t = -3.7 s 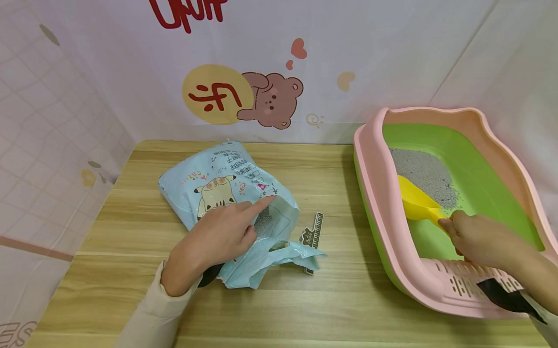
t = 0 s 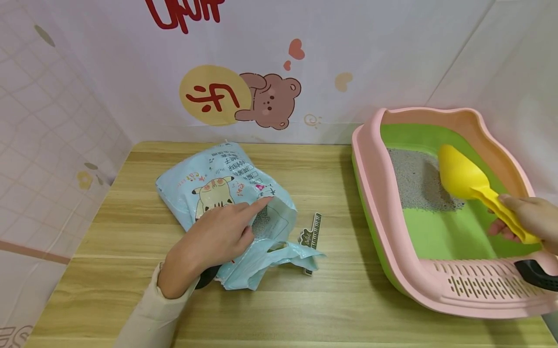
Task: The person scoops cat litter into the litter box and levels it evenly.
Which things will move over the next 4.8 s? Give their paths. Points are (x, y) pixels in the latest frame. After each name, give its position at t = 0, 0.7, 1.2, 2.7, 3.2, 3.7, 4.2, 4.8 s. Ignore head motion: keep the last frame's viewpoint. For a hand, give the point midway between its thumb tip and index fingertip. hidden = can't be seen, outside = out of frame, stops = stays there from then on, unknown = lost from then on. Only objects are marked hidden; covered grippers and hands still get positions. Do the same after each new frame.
yellow plastic scoop: hidden hidden hidden (352, 226) (339, 243) (327, 245) (309, 238) (294, 234)

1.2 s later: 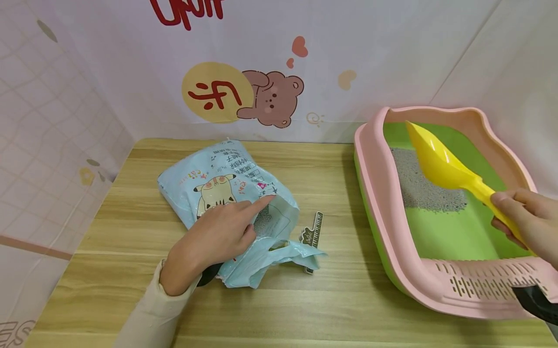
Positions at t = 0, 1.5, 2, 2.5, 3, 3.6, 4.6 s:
yellow plastic scoop: hidden (354, 225) (340, 242) (329, 244) (311, 237) (296, 232) (282, 225)

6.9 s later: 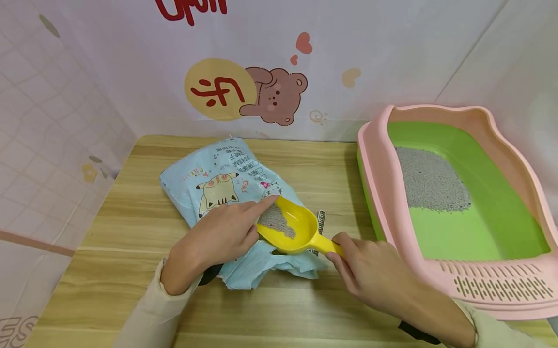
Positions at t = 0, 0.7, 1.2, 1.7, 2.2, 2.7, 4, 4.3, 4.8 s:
yellow plastic scoop: (298, 230) (311, 238) (319, 242) (325, 246) (331, 250) (339, 247) (362, 195) (362, 187) (370, 169)
right hand: (333, 255) (352, 266) (362, 275) (372, 281) (381, 290) (389, 288) (406, 231) (402, 218) (410, 199)

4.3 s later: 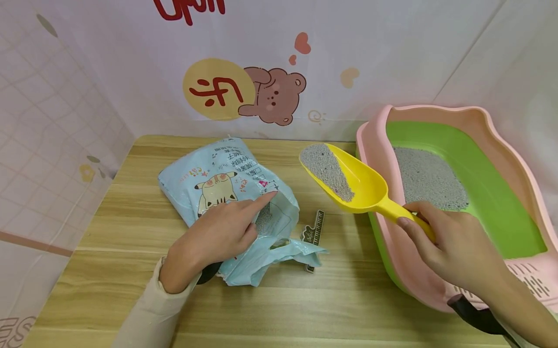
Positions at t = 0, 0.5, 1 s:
yellow plastic scoop: (360, 187) (368, 169) (393, 154)
right hand: (400, 217) (408, 199) (433, 185)

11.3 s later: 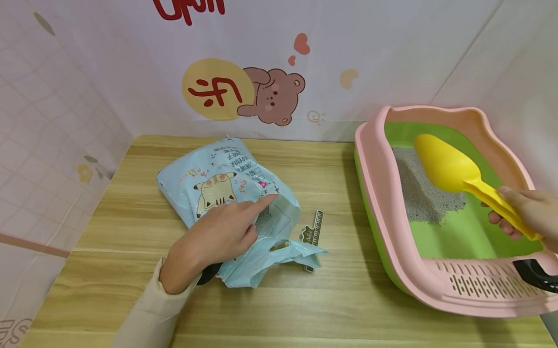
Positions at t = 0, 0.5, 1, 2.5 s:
yellow plastic scoop: hidden hidden (451, 169) (358, 155)

